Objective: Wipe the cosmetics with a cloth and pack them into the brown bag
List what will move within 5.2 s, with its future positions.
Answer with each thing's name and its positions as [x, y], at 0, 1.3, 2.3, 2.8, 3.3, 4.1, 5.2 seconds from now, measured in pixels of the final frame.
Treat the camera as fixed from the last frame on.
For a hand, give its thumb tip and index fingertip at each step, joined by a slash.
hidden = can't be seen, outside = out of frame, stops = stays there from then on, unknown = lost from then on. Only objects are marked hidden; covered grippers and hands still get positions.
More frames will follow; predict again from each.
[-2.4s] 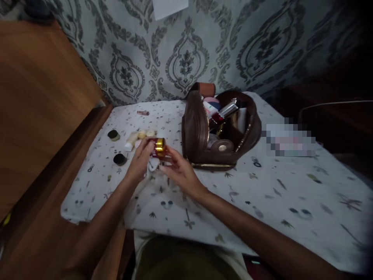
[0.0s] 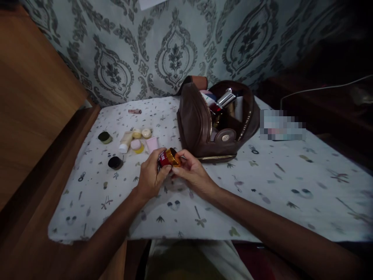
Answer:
red jar with gold lid: [168, 158] [183, 175] [169, 167] [174, 162] [169, 171] [176, 168] [173, 159]
white wiping cloth: hidden [178, 169] [164, 157] [163, 158] [159, 157] [166, 160] [161, 156]
left hand: [170, 163]/[168, 151] [176, 165]/[187, 157] [156, 151]/[163, 140] [170, 158]/[165, 145] [153, 152]/[161, 162] [176, 162]/[170, 148] [167, 154]/[167, 145]
right hand: [172, 168]/[175, 160] [168, 176]/[170, 159] [171, 170]/[168, 148] [169, 169]/[169, 153] [164, 183]/[167, 156] [172, 171]/[174, 159] [174, 170]/[173, 151]

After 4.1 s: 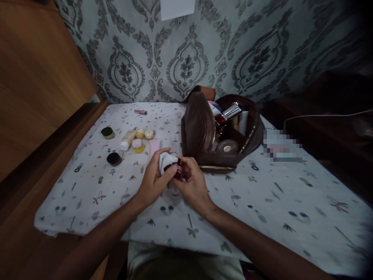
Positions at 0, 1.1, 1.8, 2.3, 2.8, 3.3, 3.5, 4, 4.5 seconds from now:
red jar with gold lid: [175, 170] [173, 161] [180, 182] [168, 171] [171, 173] [179, 162] [183, 159] [214, 142] [244, 122]
white wiping cloth: [167, 161] [161, 156] [182, 169] [163, 156] [154, 165] [163, 159] [164, 166] [181, 175] [177, 176]
left hand: [176, 165]/[171, 150] [168, 156]/[169, 147] [177, 172]/[190, 158] [164, 156]/[169, 154] [155, 162]/[159, 154] [162, 157]/[163, 152] [166, 158]/[170, 161] [177, 167]/[176, 172] [174, 167]/[172, 164]
right hand: [170, 174]/[174, 162] [173, 172]/[174, 154] [173, 170]/[173, 161] [177, 165]/[171, 164] [176, 183]/[174, 163] [180, 168]/[179, 152] [183, 165]/[183, 147] [209, 151]/[219, 125] [237, 132]/[238, 113]

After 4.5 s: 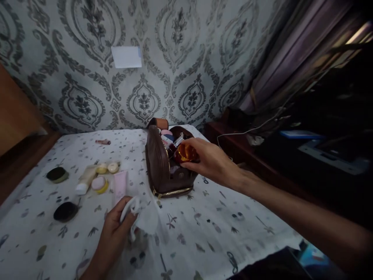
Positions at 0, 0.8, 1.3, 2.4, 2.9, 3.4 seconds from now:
red jar with gold lid: [185, 154] [185, 153] [183, 153] [174, 155] [175, 160] [177, 161]
white wiping cloth: [142, 215] [172, 147] [170, 146] [164, 144] stops
left hand: [137, 207]/[137, 201] [174, 133]/[186, 133] [170, 134]/[182, 137] [164, 131]/[177, 135] stops
right hand: [183, 162]/[181, 148] [185, 162]/[185, 149] [183, 160]/[184, 149] [178, 163]/[176, 157] [189, 170]/[185, 173] unknown

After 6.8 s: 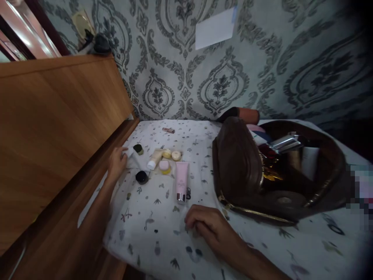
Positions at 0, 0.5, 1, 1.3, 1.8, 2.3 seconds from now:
white wiping cloth: [133, 160] [142, 154] [199, 209] [197, 208] [185, 202] [191, 208]
round jar with dark green lid: [138, 149] hidden hidden hidden [190, 191] [199, 196]
left hand: [126, 154]/[128, 150] [141, 147]/[138, 141] [208, 218]/[207, 204] [201, 197]/[198, 206] [184, 187]/[189, 176] [197, 205]/[202, 195]
right hand: [200, 224]/[190, 233] [193, 218]/[185, 223] [202, 204]/[195, 206] [205, 210]/[195, 205] [202, 208]/[194, 188] [199, 211]/[192, 192]

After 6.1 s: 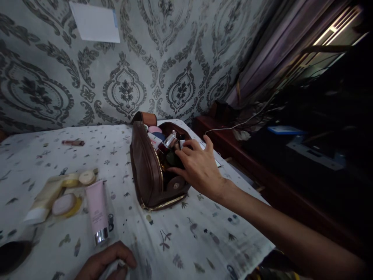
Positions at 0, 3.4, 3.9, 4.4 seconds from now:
white wiping cloth: hidden outside [15, 255] [46, 227]

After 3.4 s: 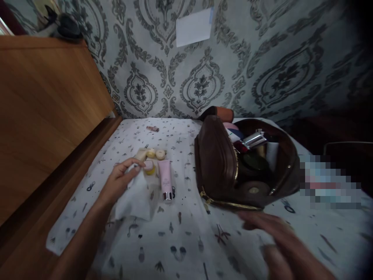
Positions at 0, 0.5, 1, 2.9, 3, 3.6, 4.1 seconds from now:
white wiping cloth: [135, 199] [133, 181] [139, 176] [151, 153] [155, 161] [166, 203] [167, 205]
small pink lip gloss tube: [153, 128] [153, 128] [153, 128] [157, 135] [158, 138] [174, 171] [173, 180]
left hand: [143, 166]/[144, 168] [143, 153]/[141, 159] [149, 154]/[154, 148] [163, 137]/[162, 135] [167, 141]/[165, 141] [180, 174]/[180, 170] [166, 172]/[164, 178]

